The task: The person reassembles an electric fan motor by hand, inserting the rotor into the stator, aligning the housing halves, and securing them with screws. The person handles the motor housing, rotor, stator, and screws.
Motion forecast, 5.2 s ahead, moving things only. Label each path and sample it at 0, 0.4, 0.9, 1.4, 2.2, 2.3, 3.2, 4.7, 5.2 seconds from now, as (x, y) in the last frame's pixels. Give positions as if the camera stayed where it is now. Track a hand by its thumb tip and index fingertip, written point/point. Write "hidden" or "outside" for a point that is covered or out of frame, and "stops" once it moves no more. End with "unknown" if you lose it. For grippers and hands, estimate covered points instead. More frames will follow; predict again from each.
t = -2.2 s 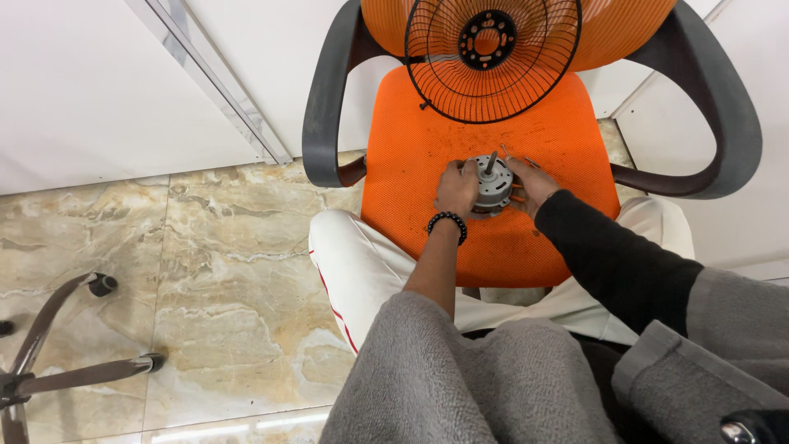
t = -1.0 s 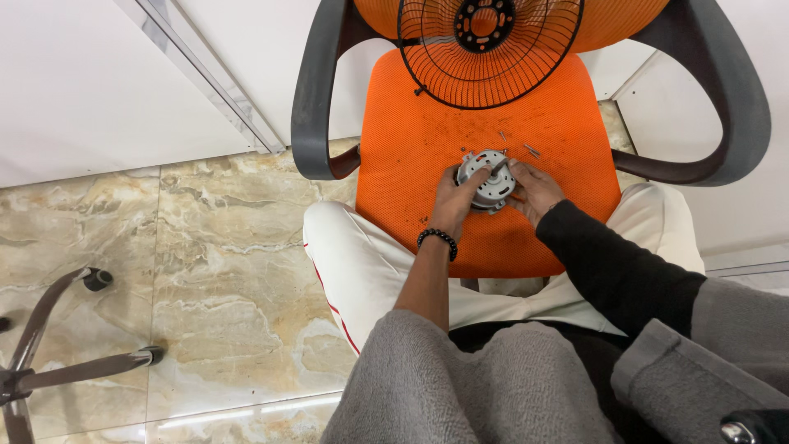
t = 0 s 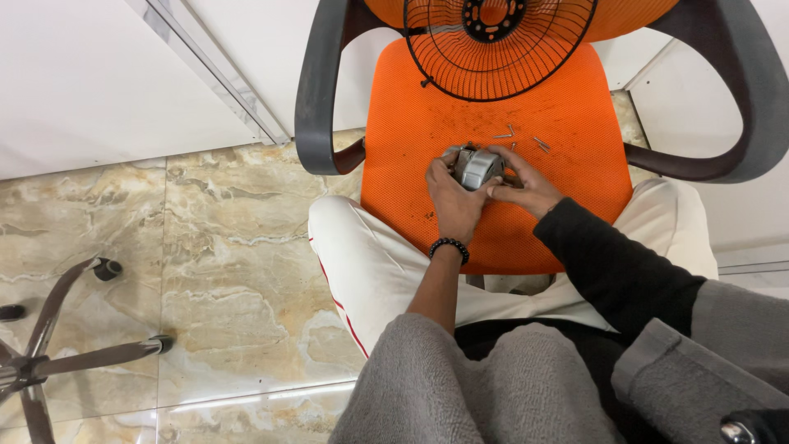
left hand: (499, 179)/(456, 159) (456, 159)/(448, 156) (471, 176)/(464, 152) (476, 166)/(466, 142) (471, 175)/(475, 148) (471, 174)/(474, 150) (473, 173)/(474, 151) (476, 160)/(462, 155) (478, 163)/(466, 160)
right hand: (491, 190)/(490, 150) (462, 199)/(484, 146) (471, 212)/(479, 152) (475, 209)/(483, 153) (477, 208)/(486, 162) (477, 209)/(487, 165) (476, 205)/(485, 148) (499, 180)/(495, 152) (507, 119)/(489, 106)

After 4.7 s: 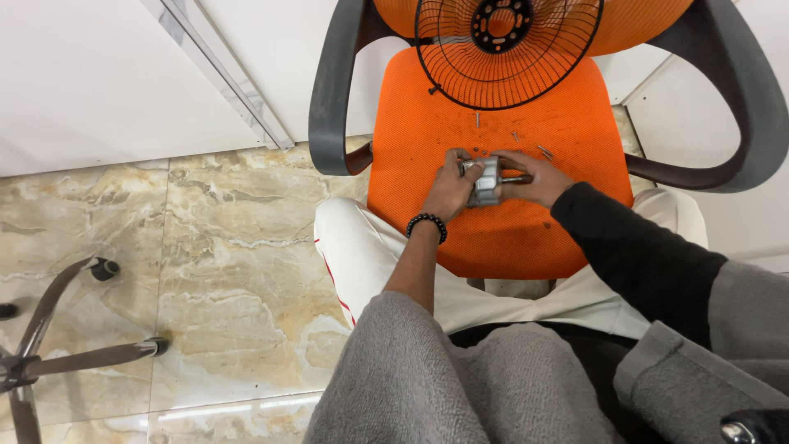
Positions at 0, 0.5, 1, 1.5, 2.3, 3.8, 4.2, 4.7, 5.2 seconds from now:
long silver screw: (478, 120) (478, 120) (485, 126) (479, 125) (486, 159) hidden hidden hidden hidden
left hand: (480, 164)/(466, 158) (483, 166)/(470, 163) (482, 166)/(467, 159) (480, 166)/(465, 160) (481, 164)/(466, 157) (494, 182)/(471, 164) (496, 194)/(476, 162) (496, 198)/(473, 155) (491, 186)/(457, 151)
right hand: (502, 183)/(499, 157) (511, 125)/(494, 112) (493, 132)/(494, 130) (491, 135)/(492, 120) (498, 157)/(500, 149) (499, 162)/(503, 151) (503, 158)/(506, 149) (502, 158)/(504, 157) (486, 165)/(491, 157)

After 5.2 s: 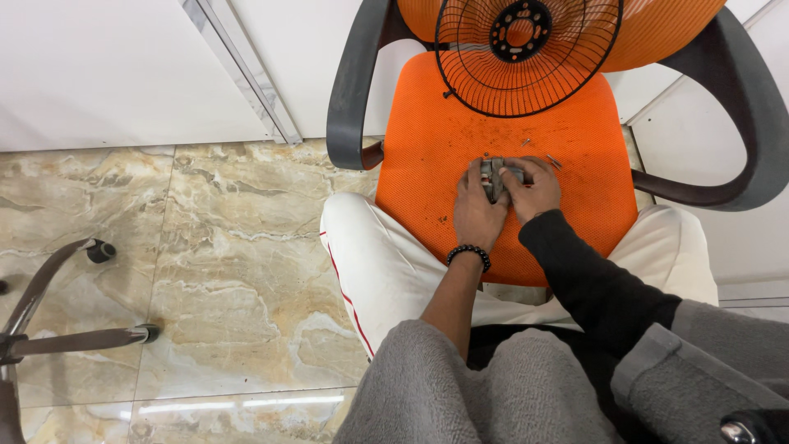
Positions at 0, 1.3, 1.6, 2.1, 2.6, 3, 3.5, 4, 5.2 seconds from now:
silver fan motor: (501, 179) (496, 177) (498, 181) (495, 175) (494, 166) (493, 134) (503, 132) (501, 139) (496, 142)
left hand: (507, 192)/(475, 156) (509, 190)/(467, 155) (474, 164)/(467, 167) (464, 180)/(462, 178) (466, 175)/(465, 169) (465, 161)/(465, 138) (472, 164)/(474, 133) (470, 167)/(469, 139) (461, 172)/(460, 146)
right hand: (503, 172)/(507, 165) (541, 180)/(540, 173) (542, 179)/(534, 180) (526, 166)/(520, 165) (524, 170)/(521, 164) (543, 155)/(535, 149) (549, 154)/(543, 146) (545, 159)/(541, 152) (540, 166)/(535, 159)

